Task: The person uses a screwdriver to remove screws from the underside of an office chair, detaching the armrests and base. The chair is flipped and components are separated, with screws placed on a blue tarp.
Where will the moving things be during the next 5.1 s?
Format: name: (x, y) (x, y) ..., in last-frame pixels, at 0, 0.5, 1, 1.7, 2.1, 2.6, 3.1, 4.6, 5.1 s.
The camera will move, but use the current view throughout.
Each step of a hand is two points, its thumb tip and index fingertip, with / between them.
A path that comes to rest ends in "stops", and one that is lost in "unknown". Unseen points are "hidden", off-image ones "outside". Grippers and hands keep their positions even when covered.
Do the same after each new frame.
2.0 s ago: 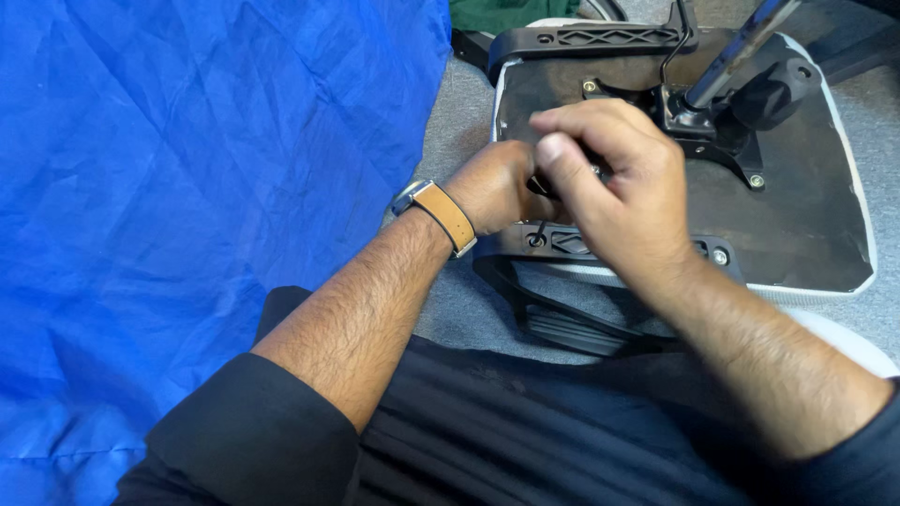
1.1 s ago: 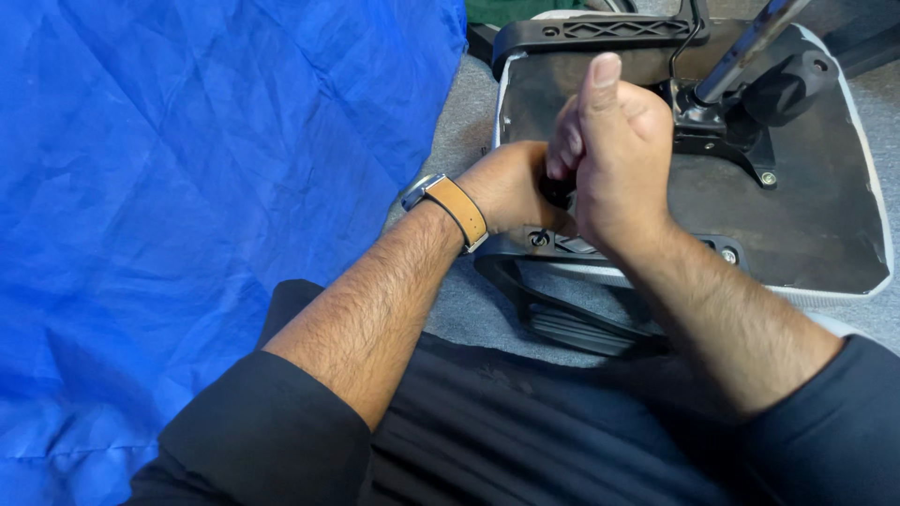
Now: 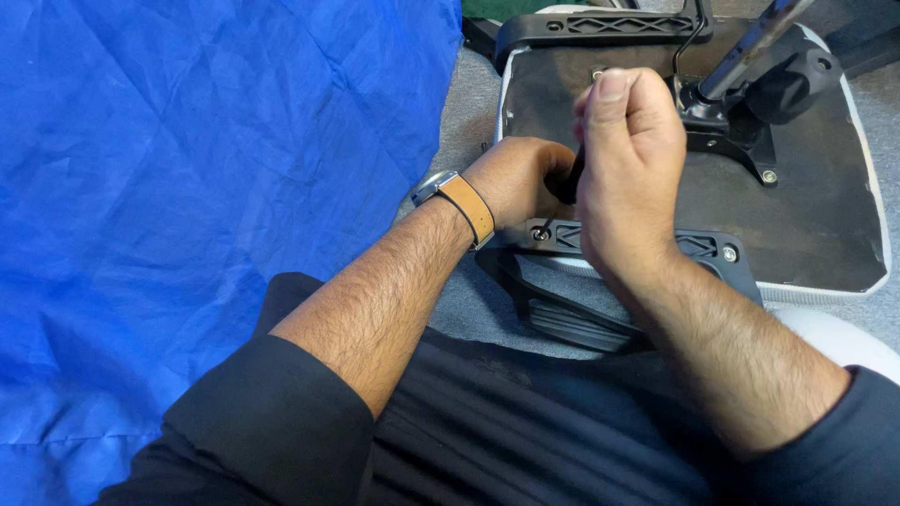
black-handled screwdriver: (574, 177) (556, 170) (552, 185) (575, 155) (578, 158) (592, 172) (582, 166) (577, 171) (566, 181)
left hand: (574, 216)/(571, 190) (548, 223)/(547, 213) (549, 233)/(555, 222) (542, 187)/(499, 211) (530, 190)/(513, 208) (529, 190)/(511, 207) stops
right hand: (619, 72)/(591, 124) (564, 75)/(557, 100) (574, 56)/(562, 139) (608, 58)/(580, 112) (627, 51)/(596, 95) (649, 55)/(609, 130) (600, 82)/(582, 112) (573, 145)/(578, 121) (562, 148)/(555, 110)

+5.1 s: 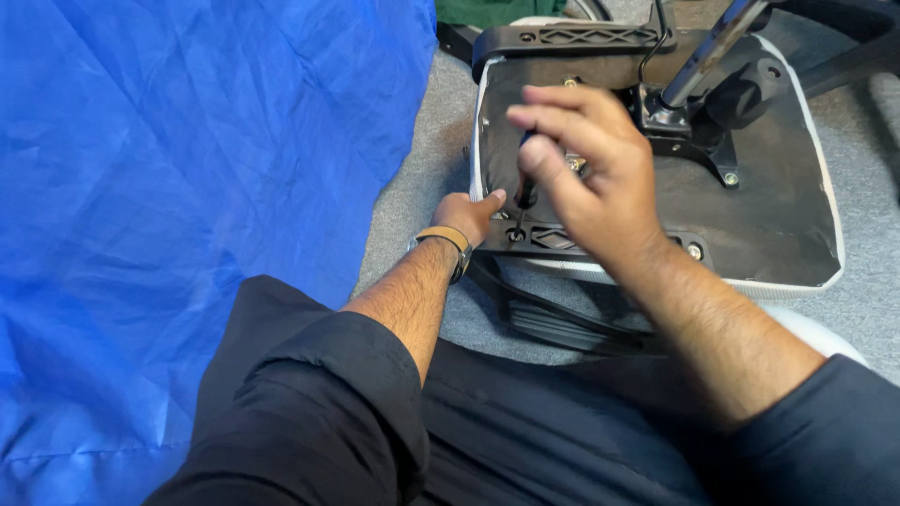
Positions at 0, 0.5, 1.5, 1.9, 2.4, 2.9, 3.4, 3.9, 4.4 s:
black-handled screwdriver: (527, 180) (547, 165) (531, 171) (541, 166) (567, 158) (561, 162) (559, 158) (569, 172) (551, 174)
left hand: (503, 195)/(482, 214) (503, 194)/(481, 212) (502, 193)/(481, 211) (502, 196)/(483, 212) (501, 193)/(483, 214) (502, 193)/(482, 213) (504, 219)/(512, 215) (501, 240)/(509, 231) (513, 242)/(519, 224)
right hand: (524, 149)/(514, 113) (536, 158)/(543, 114) (519, 139)/(524, 97) (523, 140)/(533, 99) (598, 82)/(577, 109) (542, 130)/(581, 114) (542, 145)/(559, 108) (570, 154)/(566, 114) (549, 159)/(537, 127)

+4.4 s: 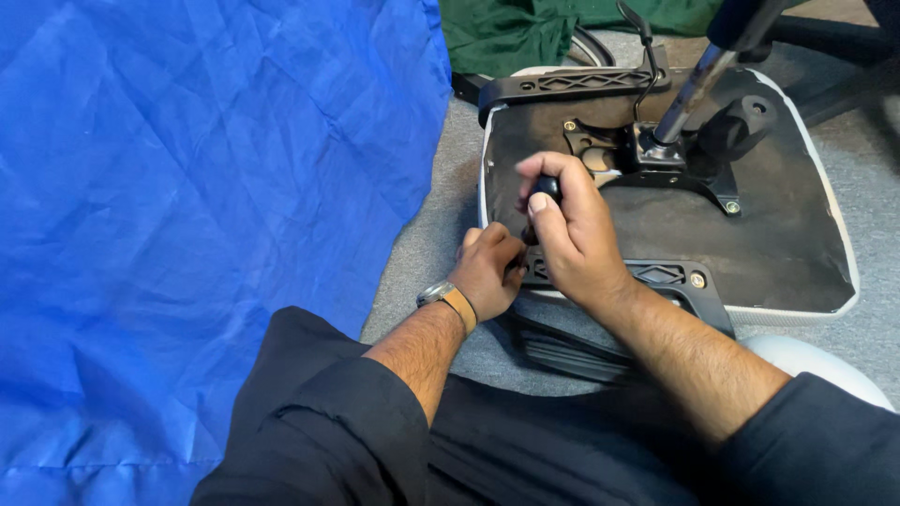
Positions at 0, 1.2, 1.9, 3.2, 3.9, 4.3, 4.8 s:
black-handled screwdriver: (539, 211) (617, 213) (583, 222) (540, 207) (526, 201) (535, 205) (519, 206)
left hand: (518, 272)/(523, 255) (516, 270)/(523, 259) (511, 251)/(522, 255) (513, 275)/(523, 265) (522, 272)/(517, 255) stops
right hand: (536, 198)/(524, 170) (643, 152)/(639, 160) (608, 171)/(601, 184) (512, 189)/(528, 155) (515, 192)/(518, 149) (512, 193)/(519, 161) (500, 202)/(521, 182)

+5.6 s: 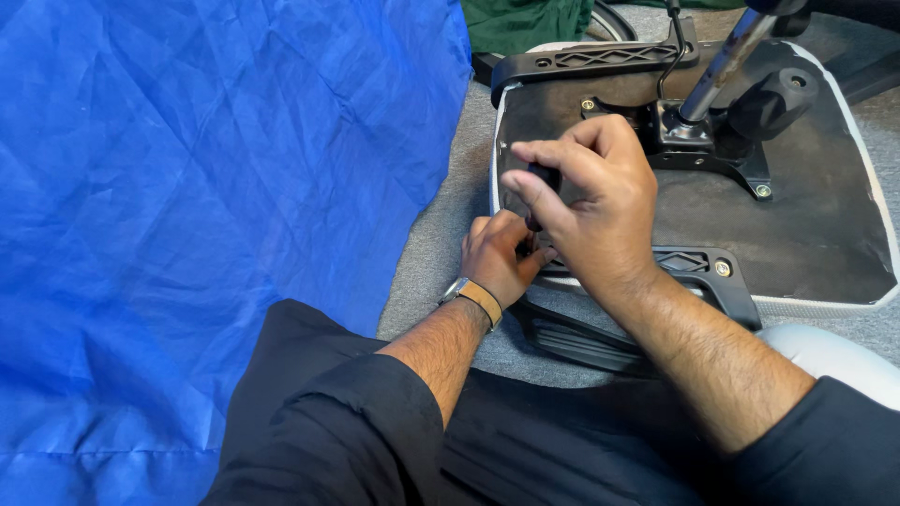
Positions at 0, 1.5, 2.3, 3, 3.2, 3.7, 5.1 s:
right hand: (510, 177)/(526, 146) (530, 171)/(519, 145) (527, 167)/(525, 128) (522, 185)/(525, 160) (525, 164)/(543, 119) (543, 168)/(527, 126) (531, 174)/(528, 148)

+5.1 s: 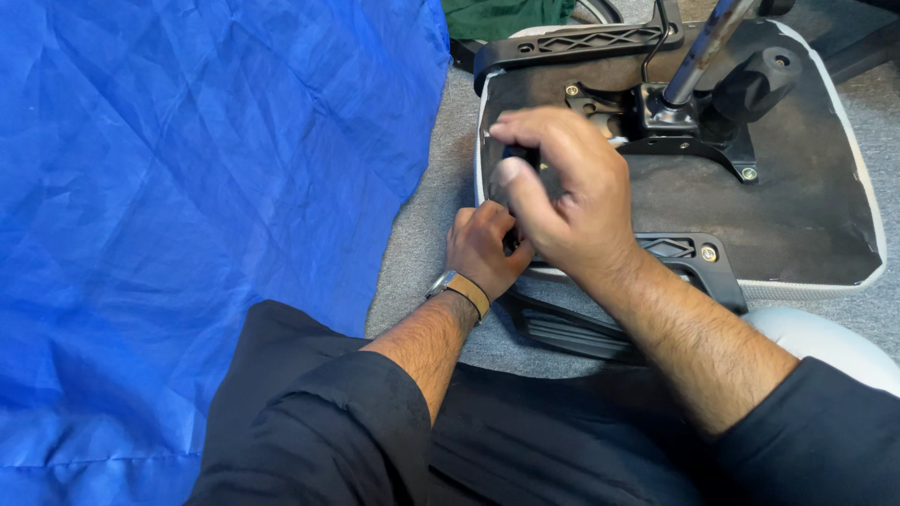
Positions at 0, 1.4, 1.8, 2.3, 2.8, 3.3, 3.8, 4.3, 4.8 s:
right hand: (507, 164)/(503, 137) (494, 164)/(498, 127) (483, 165)/(524, 146) (508, 146)/(508, 121) (516, 150)/(517, 101) (533, 156)/(511, 131) (514, 139)/(508, 121) (520, 150)/(506, 121) (489, 173)/(517, 130)

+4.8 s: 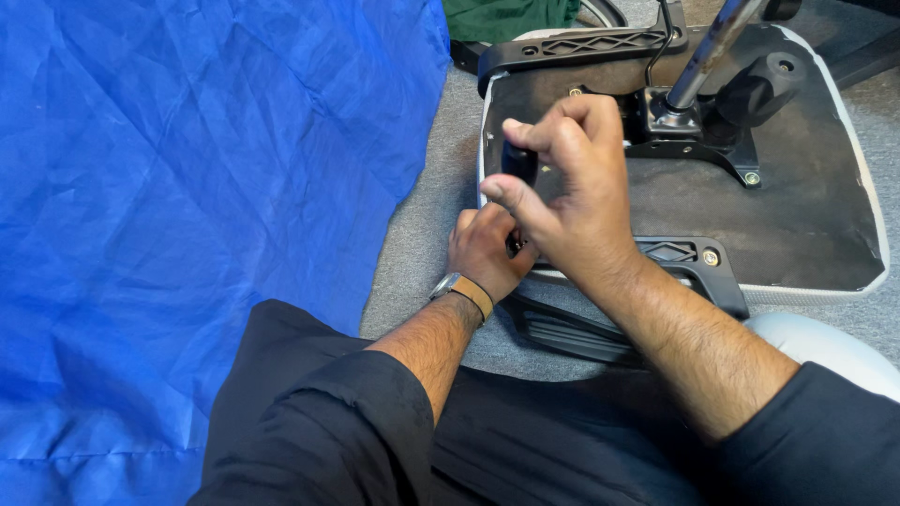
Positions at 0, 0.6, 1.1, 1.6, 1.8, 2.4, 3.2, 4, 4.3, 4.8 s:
black-handled screwdriver: (517, 171) (516, 179) (535, 165) (533, 168) (524, 172) (516, 176) (516, 173) (519, 175) (517, 167) (558, 151)
right hand: (489, 175)/(517, 133) (517, 157)/(508, 117) (516, 152)/(527, 100) (508, 147)/(535, 114) (522, 148)/(514, 114) (503, 151)/(506, 127) (482, 166)/(516, 130) (491, 171)/(501, 125) (512, 161)/(509, 107) (543, 140)/(578, 88)

